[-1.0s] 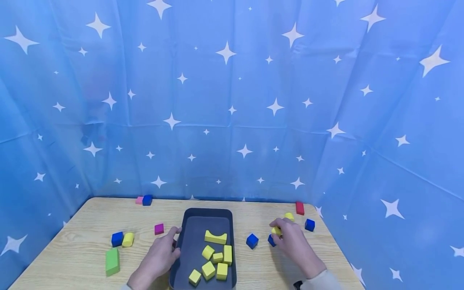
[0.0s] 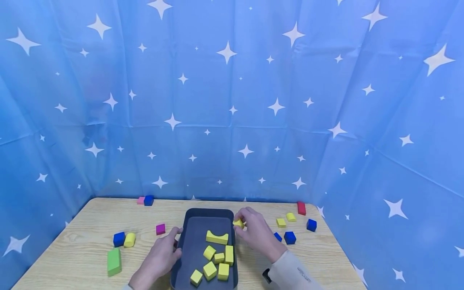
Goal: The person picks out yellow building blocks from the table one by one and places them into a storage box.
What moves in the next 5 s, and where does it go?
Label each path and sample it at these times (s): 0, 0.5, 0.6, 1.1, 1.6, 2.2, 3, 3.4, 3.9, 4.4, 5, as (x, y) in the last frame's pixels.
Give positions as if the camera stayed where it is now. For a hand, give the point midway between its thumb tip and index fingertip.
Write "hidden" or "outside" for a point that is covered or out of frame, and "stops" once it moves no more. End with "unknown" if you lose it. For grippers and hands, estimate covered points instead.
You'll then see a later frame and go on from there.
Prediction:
yellow cylinder block: (239, 223) (229, 221) (228, 221) (222, 226) (218, 230) stops
right hand: (240, 225) (230, 222) (229, 222) (222, 228) (220, 231) (225, 228) (243, 221) (257, 220) (272, 219) (280, 220) (281, 224)

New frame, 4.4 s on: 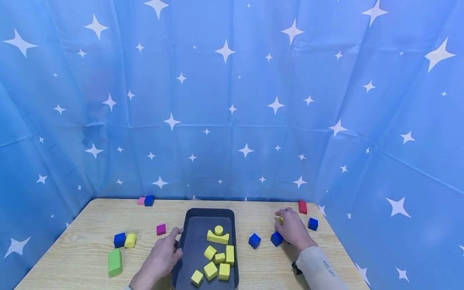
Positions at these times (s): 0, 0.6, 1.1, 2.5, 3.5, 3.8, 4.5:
small yellow square block: (281, 220) (279, 222) (280, 222) (266, 217) (236, 221) (229, 221) (227, 222)
right hand: (281, 219) (282, 223) (282, 223) (267, 218) (237, 222) (230, 224) (229, 224)

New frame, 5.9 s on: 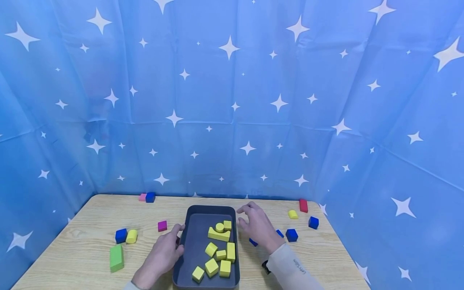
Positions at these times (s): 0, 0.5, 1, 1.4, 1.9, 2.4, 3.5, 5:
right hand: (244, 217) (255, 215) (266, 214) (273, 214) (279, 213) (285, 213) (294, 216) (290, 216)

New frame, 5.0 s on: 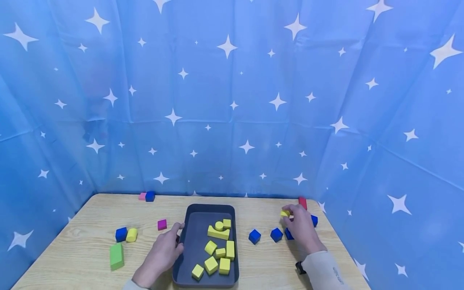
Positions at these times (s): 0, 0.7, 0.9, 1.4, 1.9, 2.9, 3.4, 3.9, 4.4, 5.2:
yellow half-round block: (285, 213) (268, 216) (262, 218) (246, 227) (229, 246) (217, 278) stops
right hand: (289, 214) (272, 218) (265, 220) (250, 229) (232, 251) (219, 272) (225, 258) (232, 247) (238, 240) (240, 240)

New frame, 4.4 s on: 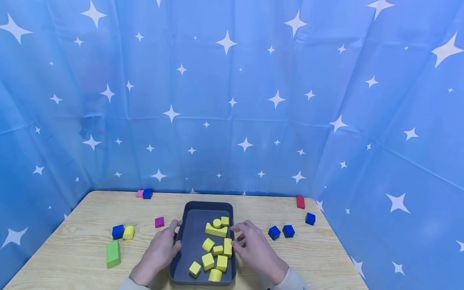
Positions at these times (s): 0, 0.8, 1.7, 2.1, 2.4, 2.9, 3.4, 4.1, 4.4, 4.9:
yellow rounded block: (128, 232) (128, 232) (128, 232) (128, 232) hidden hidden hidden (139, 231) (141, 230) (155, 225)
left hand: (187, 233) (187, 233) (185, 228) (174, 224) (161, 219) (147, 220) (142, 225) (146, 233) (150, 230) (164, 226)

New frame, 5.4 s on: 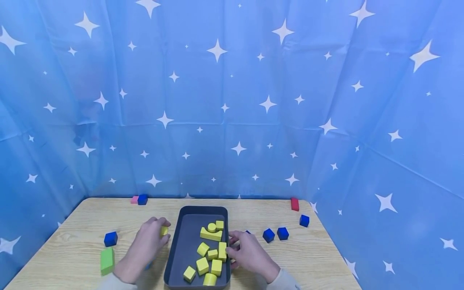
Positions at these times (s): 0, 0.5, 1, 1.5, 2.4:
yellow rounded block: (164, 231) (178, 233) (185, 238) (188, 241) (182, 244)
left hand: (175, 233) (190, 236) (197, 241) (200, 245) (198, 242)

